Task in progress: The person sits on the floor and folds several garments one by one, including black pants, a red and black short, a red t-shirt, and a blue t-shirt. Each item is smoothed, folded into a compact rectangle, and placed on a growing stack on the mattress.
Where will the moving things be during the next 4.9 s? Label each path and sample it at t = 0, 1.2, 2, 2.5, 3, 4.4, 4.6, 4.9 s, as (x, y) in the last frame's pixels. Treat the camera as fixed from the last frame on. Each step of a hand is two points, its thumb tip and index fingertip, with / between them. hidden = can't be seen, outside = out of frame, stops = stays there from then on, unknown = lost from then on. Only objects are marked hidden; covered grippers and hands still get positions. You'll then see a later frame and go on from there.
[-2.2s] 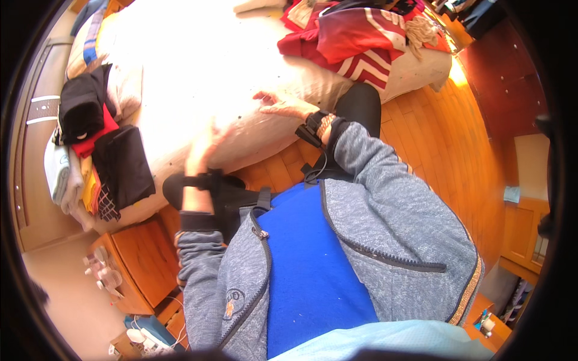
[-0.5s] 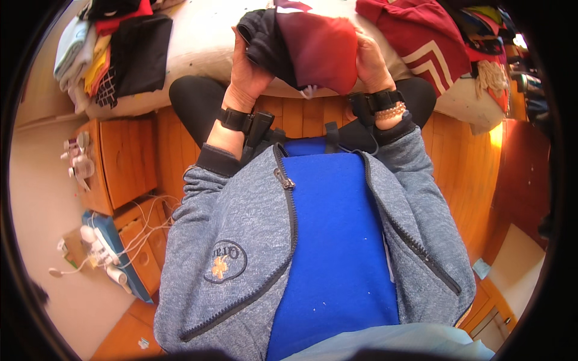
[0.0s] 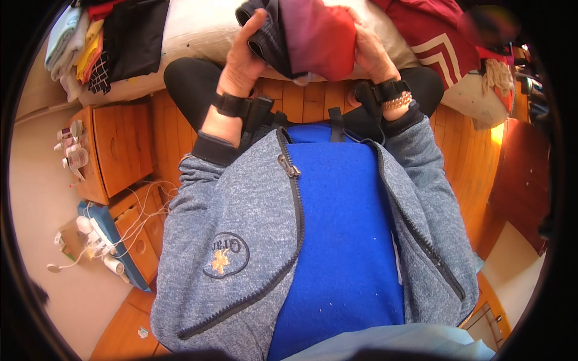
red and black shorts: (300, 36) (303, 28) (318, 46) (317, 54) (342, 55) hidden hidden (278, 16)
left hand: (250, 12)/(273, 5) (273, 24)/(275, 19) (303, 40)/(292, 18) (304, 54)/(299, 39) (342, 50)/(331, 21) unknown
right hand: (342, 18)/(330, 9) (345, 26)/(358, 6) (355, 61)/(333, 45) (347, 51)/(329, 31) (359, 51)/(349, 16) unknown

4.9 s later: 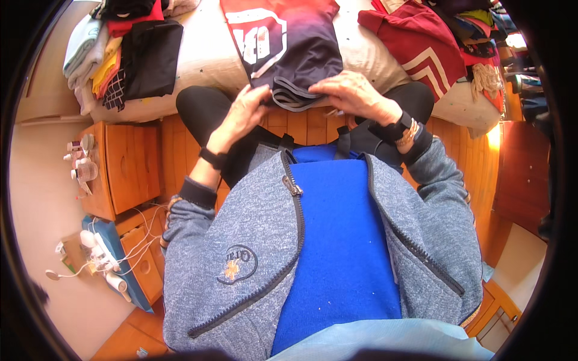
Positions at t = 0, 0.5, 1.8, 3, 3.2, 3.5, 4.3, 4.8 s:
red and black shorts: (284, 47) (295, 28) (285, 24) (286, 37) stops
left hand: (266, 105)/(271, 89) (257, 74)/(256, 66) (250, 65)/(257, 53) (232, 39)/(227, 40) (245, 30)/(238, 21) (273, 43)/(266, 27) (258, 33)/(248, 25) (269, 31)/(249, 31)
right hand: (331, 95)/(311, 87) (322, 43)/(300, 39) (320, 49)/(314, 46) (333, 24)/(334, 20) (297, 28)/(300, 14) (283, 43)/(281, 28) (318, 24)/(333, 15) (321, 26)/(330, 21)

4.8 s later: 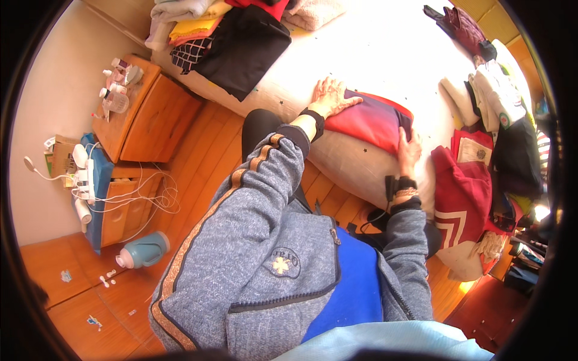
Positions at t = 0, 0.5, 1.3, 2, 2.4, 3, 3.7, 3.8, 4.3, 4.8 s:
red and black shorts: (370, 120) (363, 117) (363, 117) (363, 117) (363, 117) (370, 138) (234, 54) (237, 50) (238, 40) (249, 55)
folded black pants: (244, 52) (244, 52) (250, 50) (248, 54) (255, 66) stops
left hand: (360, 102)/(343, 85) (332, 77)/(320, 59) (256, 78)/(266, 55) (290, 52)/(270, 30) (312, 72)/(317, 52) (371, 128)/(371, 108) (216, 55)/(206, 55) (217, 58)/(204, 59) (223, 49)/(207, 37) (345, 106)/(349, 96)
right hand: (402, 128)/(412, 126) (398, 144)/(402, 133) (399, 149)/(402, 135) (400, 151)/(402, 136) (397, 147)/(402, 134) (407, 147)/(415, 135) (402, 160)/(409, 148) (401, 160)/(409, 148) (395, 155)/(404, 144) (444, 177)/(465, 176)

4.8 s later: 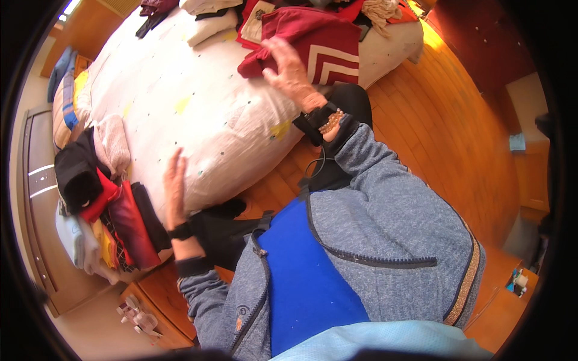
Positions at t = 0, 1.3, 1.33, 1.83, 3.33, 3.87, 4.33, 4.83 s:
red long-sleeved top with white squares: (312, 45) (267, 103) (267, 103) (262, 121) (210, 120) stops
dark blue t-shirt: hidden (315, 42) (315, 42) (315, 42) (300, 61) (298, 68) (311, 26) (311, 31)
left hand: (182, 163)/(179, 153) (197, 138)/(213, 129) (206, 142)/(213, 134) (221, 155)/(222, 149) (197, 169)/(173, 166) (196, 170)/(171, 167) (200, 166)/(173, 164) (203, 165)/(170, 163)
right hand: (267, 70)/(268, 44) (252, 156)/(229, 135) (252, 156)/(230, 134) (296, 87)/(322, 60) (283, 60)/(288, 36) (305, 58)/(300, 36) (332, 23)/(336, 5) (235, 79)/(244, 63)

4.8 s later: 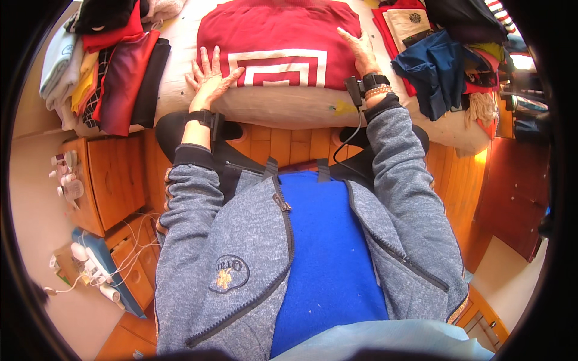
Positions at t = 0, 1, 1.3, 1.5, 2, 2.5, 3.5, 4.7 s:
red long-sleeved top with white squares: (278, 43) (279, 34) (277, 8) (280, 17) (283, 11) (279, 53) stops
left hand: (245, 73)/(214, 47) (213, 14)/(201, 4) outside (218, 20)/(206, 15) outside (194, 84)/(201, 81) (247, 65)/(244, 67) (207, 93)/(200, 54)
right hand: (342, 34)/(357, 29) (336, 12)/outside outside (333, 7)/(351, 2) outside (356, 110)/(348, 109) (342, 30)/(352, 18) (244, 14)/outside

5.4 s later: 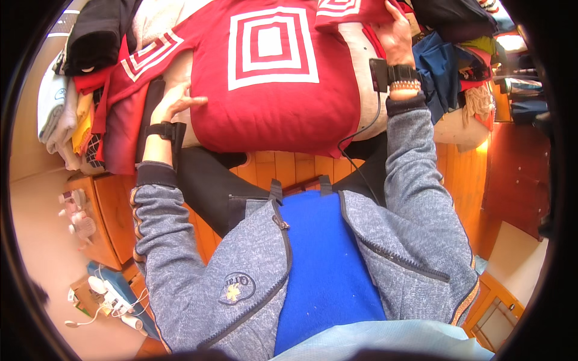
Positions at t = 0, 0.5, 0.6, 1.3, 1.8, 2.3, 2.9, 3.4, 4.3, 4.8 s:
red long-sleeved top with white squares: (274, 63) (273, 70) (272, 72) (268, 74) (272, 85) (272, 80) (269, 72) (271, 73) (269, 74) (266, 73)
left hand: (207, 100)/(199, 78) (211, 63)/(231, 64) (230, 76)/(236, 74) (268, 103)/(268, 94) (276, 112)/(268, 107) (312, 117)/(310, 89) (312, 122)/(306, 97) (299, 110)/(302, 90) (309, 127)/(304, 99) (253, 107)/(242, 87)
right hand: (382, 10)/outside (267, 83)/(250, 81) (280, 82)/(267, 74) (339, 31)/(339, 34) (306, 89)/(307, 76) (299, 89)/(286, 73) (308, 89)/(298, 69) (311, 46)/(301, 30) (289, 72)/(284, 46) (279, 100)/(272, 71)

